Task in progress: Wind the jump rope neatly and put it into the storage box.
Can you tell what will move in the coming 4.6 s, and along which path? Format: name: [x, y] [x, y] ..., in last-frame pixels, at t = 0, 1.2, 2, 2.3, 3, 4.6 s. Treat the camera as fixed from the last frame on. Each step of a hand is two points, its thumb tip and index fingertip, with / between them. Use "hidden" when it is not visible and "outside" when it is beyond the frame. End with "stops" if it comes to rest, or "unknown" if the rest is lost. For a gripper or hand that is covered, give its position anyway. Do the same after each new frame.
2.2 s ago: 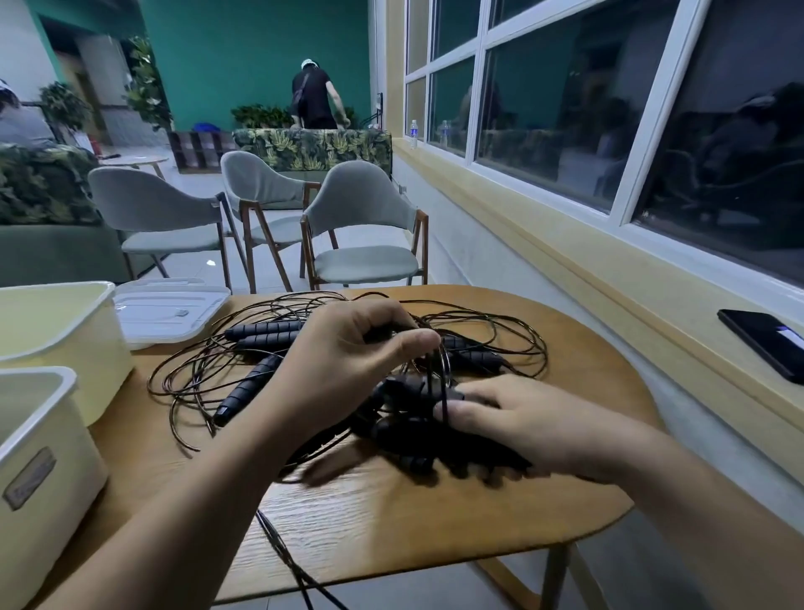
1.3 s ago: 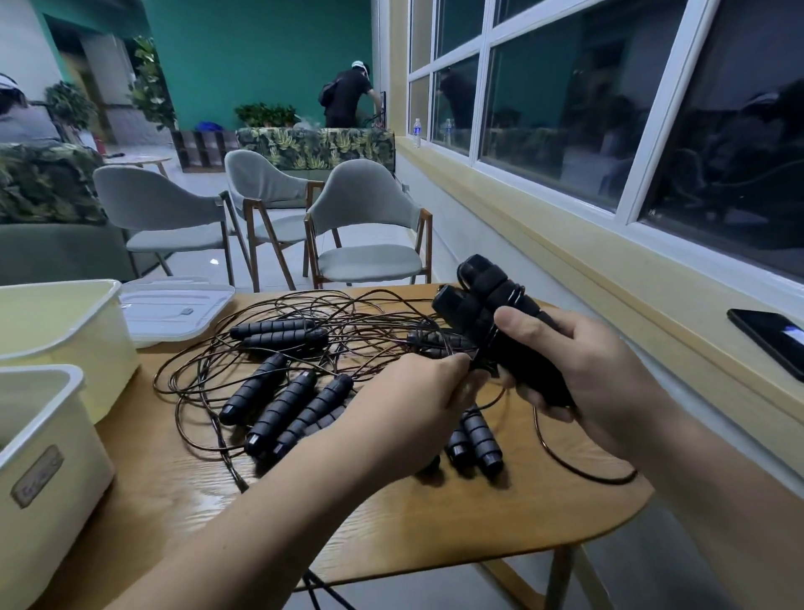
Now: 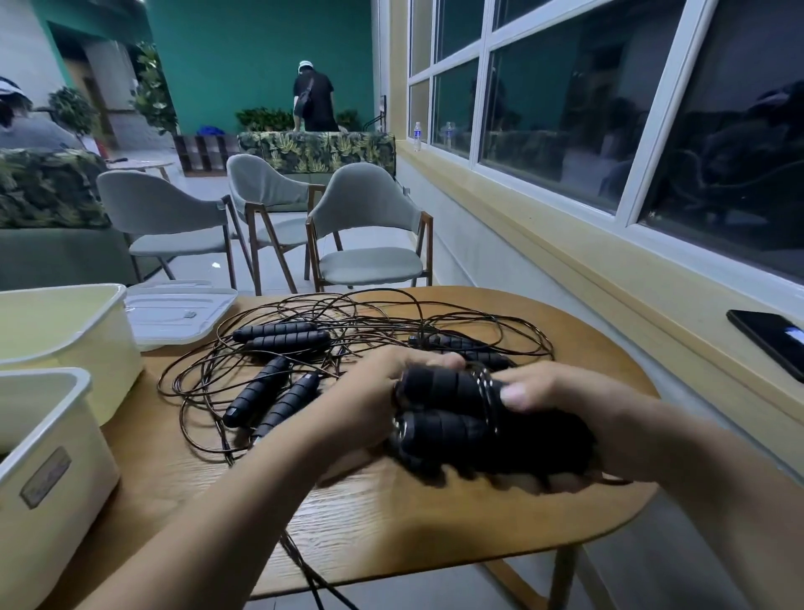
black jump rope with foam handles: [487, 421] [481, 370] [493, 363] [497, 360] [492, 327] [475, 361]
left hand: [448, 376]/[452, 402] [470, 385]/[454, 399] unknown
right hand: [470, 421]/[503, 446] [500, 343]/[480, 353] unknown

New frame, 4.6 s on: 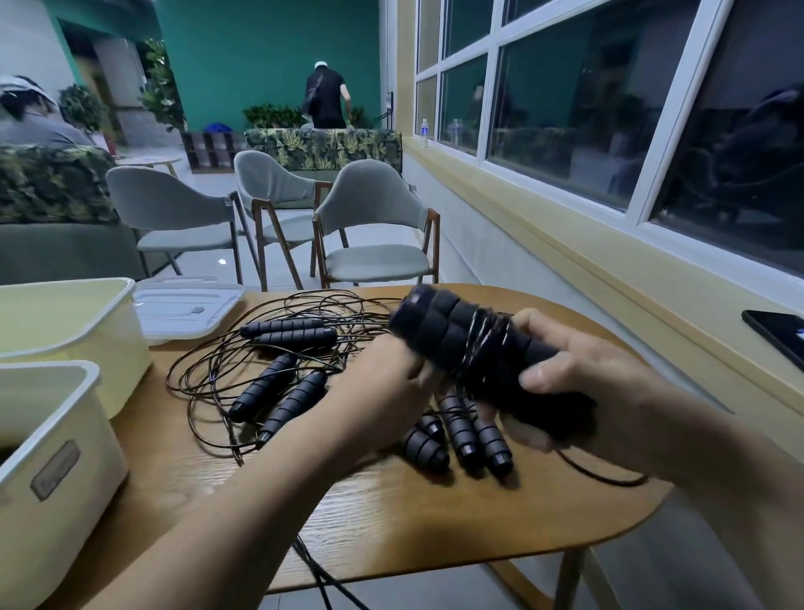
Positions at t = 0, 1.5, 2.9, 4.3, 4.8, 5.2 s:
black jump rope with foam handles: [487, 358] [499, 425] [486, 363] [472, 316] [442, 317] [381, 311]
left hand: [442, 355]/[429, 379] [484, 352]/[439, 387] [473, 379]/[452, 375] [461, 355]/[471, 363] [448, 325]/[460, 338] [372, 294]/[395, 318]
right hand: [521, 399]/[491, 359] [543, 422]/[513, 413] [499, 366]/[503, 352] [503, 332]/[496, 309] [457, 355]/[477, 324] [394, 371]/[411, 330]

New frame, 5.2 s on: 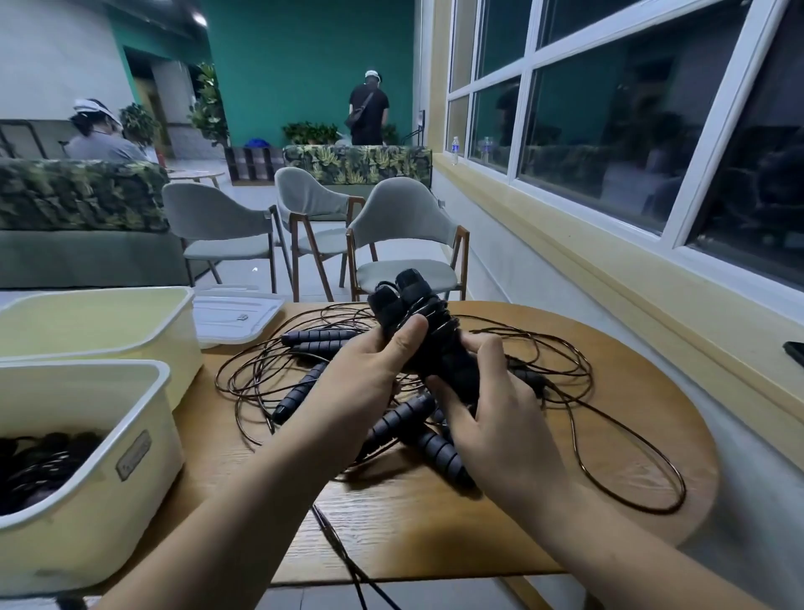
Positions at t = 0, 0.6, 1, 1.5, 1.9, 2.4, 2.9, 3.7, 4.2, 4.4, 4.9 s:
black jump rope with foam handles: [425, 330] [168, 335] [45, 387] [79, 447] [104, 445] [113, 421] stops
black jump rope with foam handles: [392, 421] [392, 421] [392, 421] [392, 421] [392, 421] [392, 421] [392, 421] [396, 414] [408, 377] [442, 390] [490, 413]
left hand: [418, 315]/[435, 336] [157, 303]/[181, 335] [50, 354]/[51, 390] [106, 421]/[82, 450] [110, 418]/[109, 423] [159, 349]/[145, 361] [371, 358]/[357, 369] [413, 445]/[381, 416] [432, 399]/[404, 384] [457, 404]/[439, 373] [470, 362]/[462, 356]
right hand: [434, 385]/[450, 348] [196, 392]/[201, 341] [102, 403]/[104, 364] [111, 416]/[110, 375] [127, 405]/[122, 371] [182, 401]/[181, 357] [413, 390]/[405, 384] [459, 427]/[454, 426] [438, 385]/[415, 404] [456, 382]/[423, 386] [509, 365]/[458, 379]

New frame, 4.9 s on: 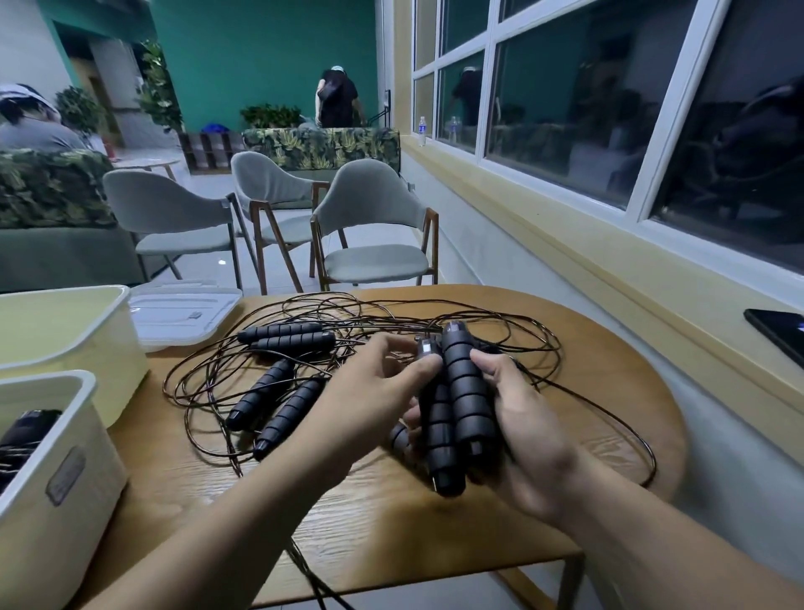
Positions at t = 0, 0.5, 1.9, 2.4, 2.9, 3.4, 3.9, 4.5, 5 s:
black jump rope with foam handles: [455, 405] [465, 409] [454, 397] [468, 366] [482, 337] [494, 327] [457, 424] [487, 363] [492, 337]
left hand: [431, 351]/[424, 345] [445, 360]/[436, 368] [371, 270]/[352, 334] unknown
right hand: [473, 352]/[421, 370] [475, 361]/[435, 381] [450, 349]/[380, 383] unknown

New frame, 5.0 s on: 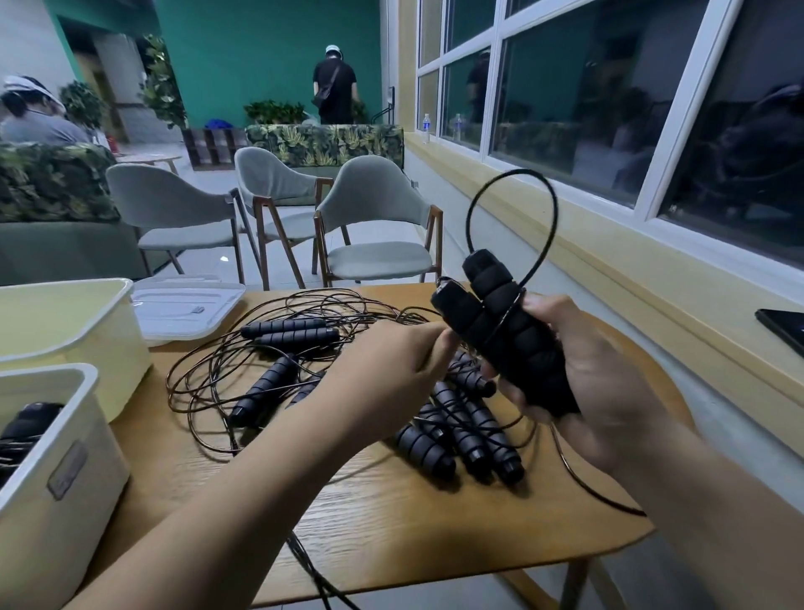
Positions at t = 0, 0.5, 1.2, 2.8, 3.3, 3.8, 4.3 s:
black jump rope with foam handles: [505, 333] [496, 349] [497, 387] hidden hidden [507, 362] [510, 368]
left hand: [458, 328]/[432, 367] [450, 363]/[437, 364] [415, 357]/[417, 336] unknown
right hand: [527, 299]/[484, 330] [512, 315]/[480, 313] [500, 348]/[474, 330] unknown

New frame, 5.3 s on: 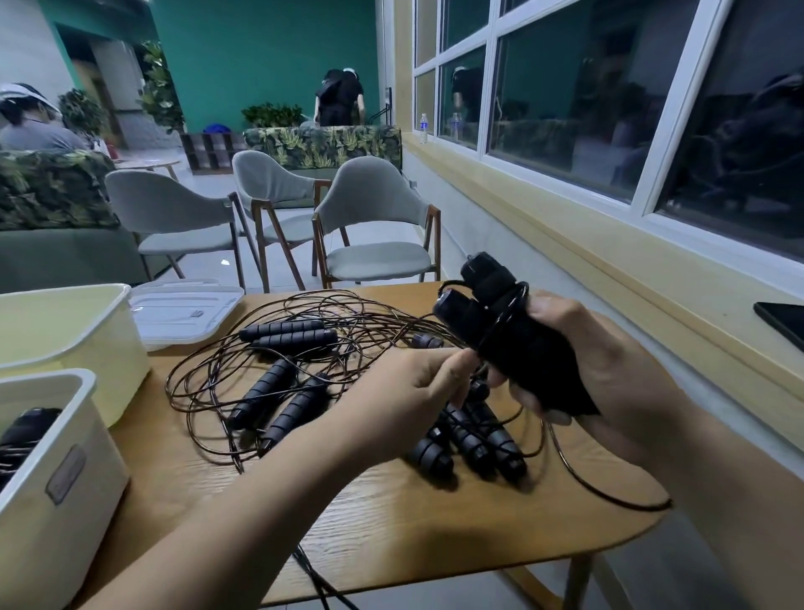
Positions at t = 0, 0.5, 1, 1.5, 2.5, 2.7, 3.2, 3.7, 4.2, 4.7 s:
black jump rope with foam handles: [513, 337] [495, 365] [475, 410] [480, 485] [511, 319] [498, 334] [496, 447] [479, 401] [455, 313] [427, 295]
left hand: [469, 354]/[450, 402] [476, 399]/[453, 405] [473, 424]/[425, 410] [479, 422]/[427, 418] [478, 362]/[461, 399] [468, 365]/[447, 397] [480, 413]/[442, 410] [470, 381]/[420, 364] [434, 317]/[405, 327] [386, 334]/[374, 350]
right hand: [527, 300]/[495, 331] [489, 340]/[499, 366] [460, 398]/[477, 413] [469, 432]/[456, 460] [534, 286]/[518, 288] [503, 310]/[499, 303] [482, 397]/[473, 414] [452, 413]/[457, 386] [432, 326]/[459, 302] [402, 308]/[437, 287]

